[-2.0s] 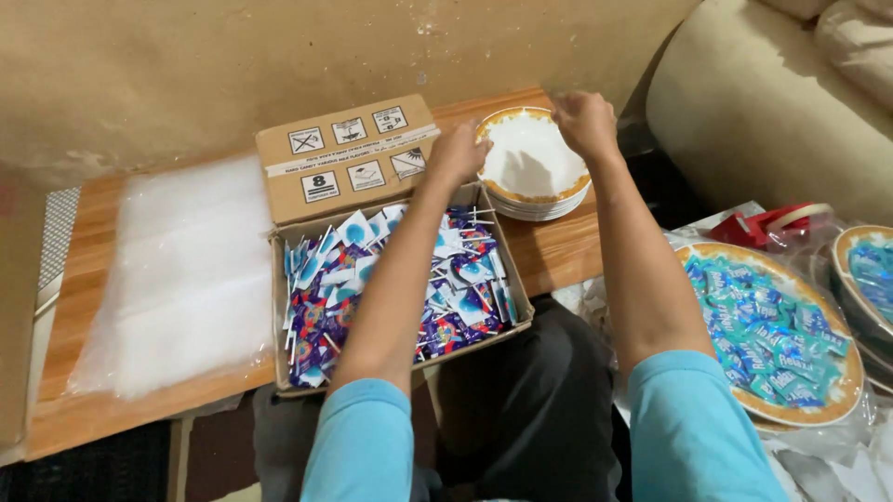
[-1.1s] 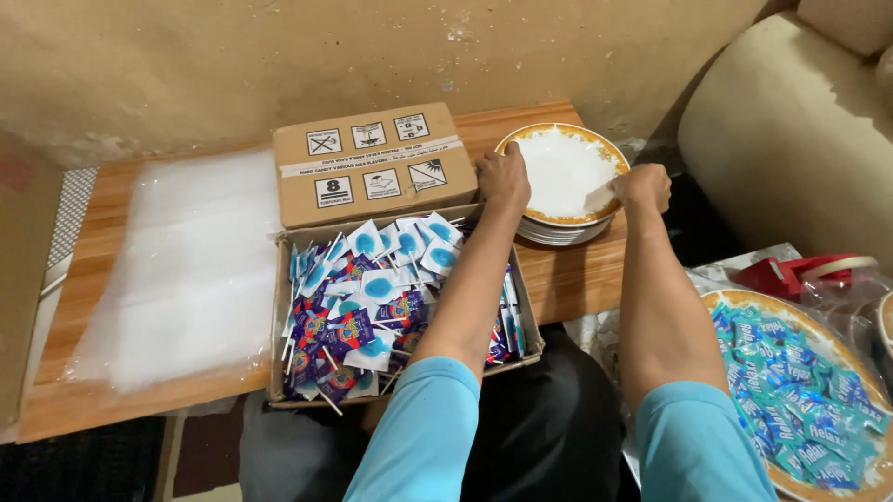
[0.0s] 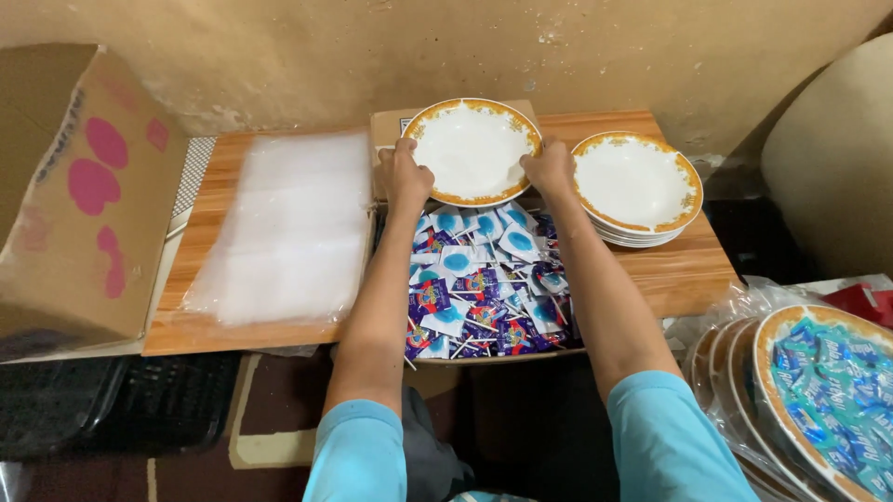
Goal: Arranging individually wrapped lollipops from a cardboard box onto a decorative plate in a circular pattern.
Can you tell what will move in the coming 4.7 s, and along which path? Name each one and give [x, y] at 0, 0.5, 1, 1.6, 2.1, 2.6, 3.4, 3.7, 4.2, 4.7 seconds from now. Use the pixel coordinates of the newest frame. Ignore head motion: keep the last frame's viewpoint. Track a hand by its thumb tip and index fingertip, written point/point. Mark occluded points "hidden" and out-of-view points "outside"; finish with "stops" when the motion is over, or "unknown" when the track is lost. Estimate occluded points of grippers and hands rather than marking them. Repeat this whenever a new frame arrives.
clear plastic bag: [289, 227] [289, 227] [274, 228] [256, 228] [289, 131] [460, 122] [472, 164] [477, 161] [475, 156] [470, 151]
left hand: [419, 168]/[412, 147] [329, 161]/[318, 143] [262, 281]/[265, 280] [196, 216]/[195, 211] [278, 215]/[279, 198] [418, 154]/[416, 162] [410, 187]/[408, 178] [452, 215]/[408, 171] [423, 207]/[398, 186] [418, 197]/[397, 193]
right hand: [520, 159]/[535, 146] [475, 140]/[482, 116] [311, 257]/[305, 251] [273, 208]/[271, 204] [358, 45]/[361, 56] [586, 117]/[531, 125] [521, 219]/[523, 165] [540, 180]/[538, 159] [565, 159]/[564, 152] [558, 172]/[539, 173]

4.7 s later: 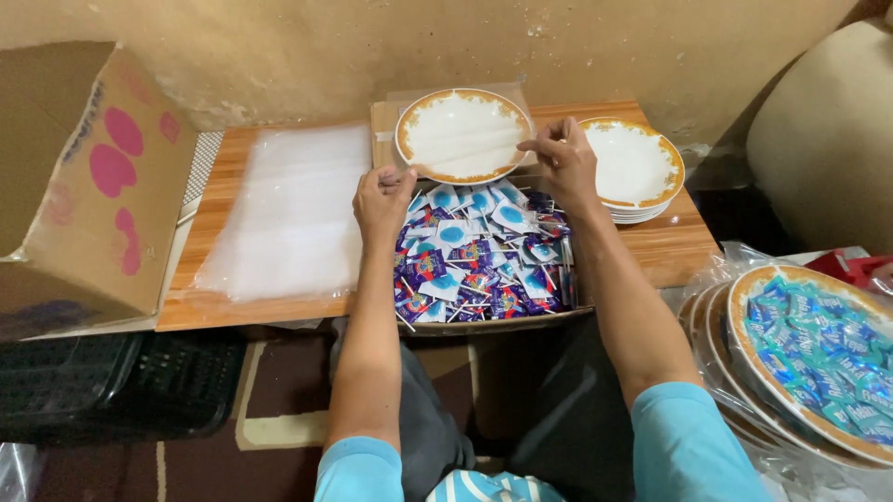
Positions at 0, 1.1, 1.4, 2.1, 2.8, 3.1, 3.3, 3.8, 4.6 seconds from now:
white plate with gold rim: [463, 135] [463, 135] [474, 140] [540, 232] [513, 220] [510, 199] [501, 186] [482, 167] [469, 148]
left hand: [414, 175]/[394, 174] [405, 168]/[407, 143] [412, 171]/[405, 142] [410, 177]/[399, 151] [433, 185]/[427, 157] [434, 184]/[432, 160] [430, 179]/[426, 167] [405, 168]/[402, 158] [411, 174]/[406, 140]
right hand: [540, 151]/[522, 151] [571, 135]/[561, 118] [515, 154]/[524, 157] [576, 176]/[558, 141] [561, 168]/[561, 120] [565, 167]/[554, 137] [561, 163]/[553, 136] [542, 159]/[546, 132] [526, 159]/[539, 127]

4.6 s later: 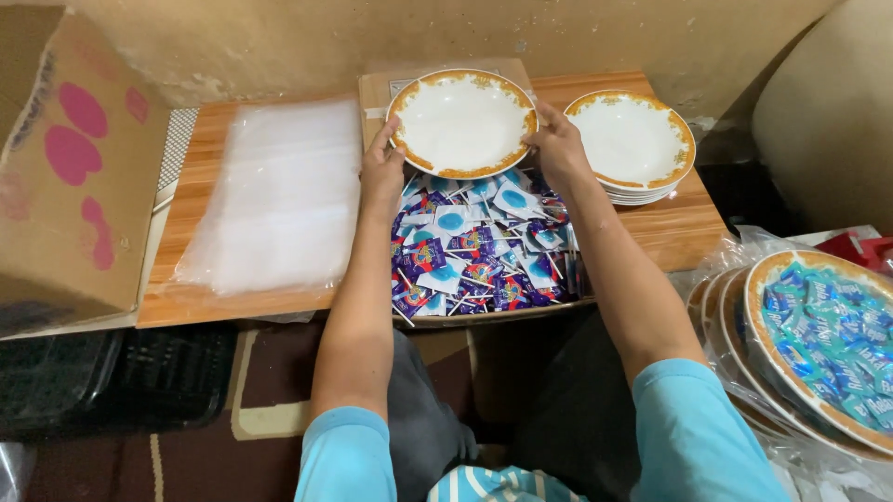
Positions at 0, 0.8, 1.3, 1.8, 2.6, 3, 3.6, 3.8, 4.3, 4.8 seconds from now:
purple wrapped lollipop: hidden hidden [382, 173] [380, 177] [454, 136] [437, 120] stops
purple wrapped lollipop: hidden [514, 200] [512, 202] [530, 166] [498, 130] [481, 117] stops
purple wrapped lollipop: hidden hidden hidden hidden hidden hidden hidden hidden [419, 181] [412, 198]
left hand: [401, 153]/[394, 117] [399, 186]/[402, 182] [391, 170]/[386, 165] [350, 194]/[363, 188] [437, 147]/[438, 142] [439, 144]/[441, 145] [390, 194]/[395, 184] [385, 195]/[390, 195] [388, 171]/[398, 162] [380, 212]/[386, 212]
right hand: [524, 135]/[537, 100] [525, 215]/[531, 199] [535, 222]/[536, 210] [548, 195]/[545, 188] [513, 132]/[516, 129] [509, 123]/[509, 121] [540, 248]/[557, 228] [538, 244]/[551, 222] [532, 187]/[538, 191] [543, 226]/[550, 222]

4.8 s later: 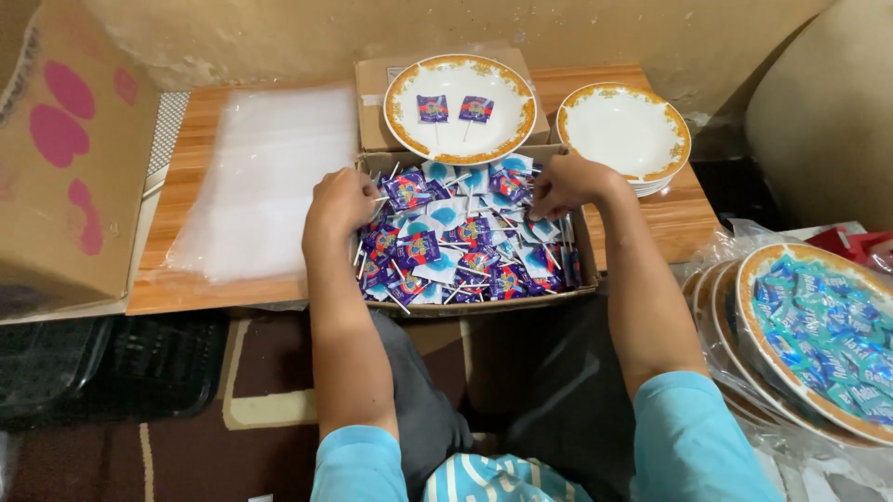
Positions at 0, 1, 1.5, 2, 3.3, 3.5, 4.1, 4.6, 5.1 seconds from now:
purple wrapped lollipop: [405, 190] [454, 129] [444, 118] [454, 115] stops
purple wrapped lollipop: [512, 183] [511, 95] [495, 110] [486, 108] stops
purple wrapped lollipop: hidden hidden hidden hidden [366, 218] [354, 190] [445, 121] [442, 115] [437, 116]
purple wrapped lollipop: hidden hidden hidden hidden [517, 165] [514, 157] [496, 117] [504, 85] [494, 106]
left hand: [372, 204]/[378, 204] [431, 146]/[439, 143] [428, 134]/[430, 132] [411, 127]/[417, 120] [338, 218]/[342, 209] [317, 193]/[324, 191] [421, 139]/[421, 139] [431, 133]/[434, 130] [428, 131]/[428, 128]
right hand: [535, 220]/[541, 216] [530, 116]/[531, 116] [508, 126]/[510, 125] [516, 131]/[518, 129] [549, 183]/[551, 179] [555, 166]/[554, 157] [527, 132]/[526, 131] [528, 106]/[530, 109] [509, 118]/[512, 118]

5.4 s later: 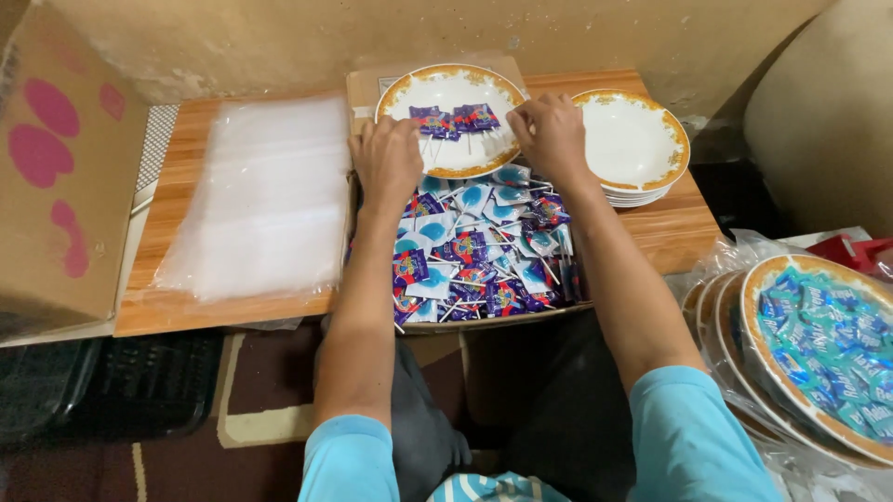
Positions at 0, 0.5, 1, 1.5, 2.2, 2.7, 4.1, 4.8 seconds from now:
purple wrapped lollipop: hidden hidden hidden [391, 195] [447, 134] [452, 136] [409, 120] [409, 120]
purple wrapped lollipop: hidden [509, 173] [503, 178] [507, 178] [495, 127] [488, 97] [465, 103] [465, 103]
left hand: [413, 135]/[416, 132] [364, 184]/[374, 180] [386, 187]/[379, 187] [356, 217]/[363, 206] [414, 157]/[422, 151] [429, 160]/[430, 158] [368, 188]/[381, 184] [371, 219]/[370, 214]
right hand: [510, 117]/[518, 123] [539, 180]/[540, 174] [520, 195]/[531, 182] [539, 195]/[537, 193] [517, 136]/[521, 136] [515, 114]/[514, 117] [538, 186]/[528, 182] [530, 197]/[529, 190]

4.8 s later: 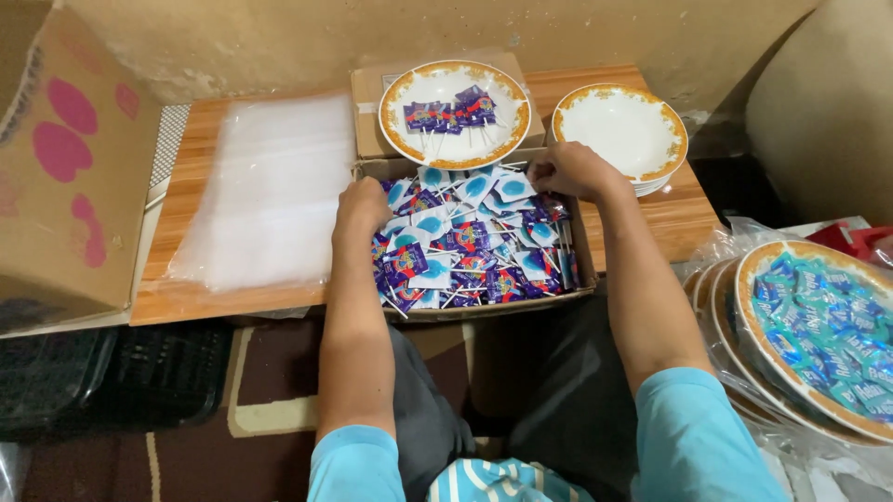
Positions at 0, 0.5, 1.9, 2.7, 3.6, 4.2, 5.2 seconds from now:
purple wrapped lollipop: hidden hidden [455, 124] [423, 110] stops
purple wrapped lollipop: [513, 187] [512, 173] [492, 88] [474, 99] stops
left hand: [379, 213]/[378, 208] [397, 211]/[387, 211] [451, 143]/[451, 139] [433, 135]/[435, 123] [386, 192]/[396, 190] [433, 204]/[432, 206] [400, 198]/[398, 190]
right hand: [536, 190]/[535, 183] [534, 180]/[531, 173] [514, 104]/[518, 102] [474, 130]/[467, 123] [530, 181]/[532, 178] [511, 191]/[503, 178] [476, 212]/[476, 185]

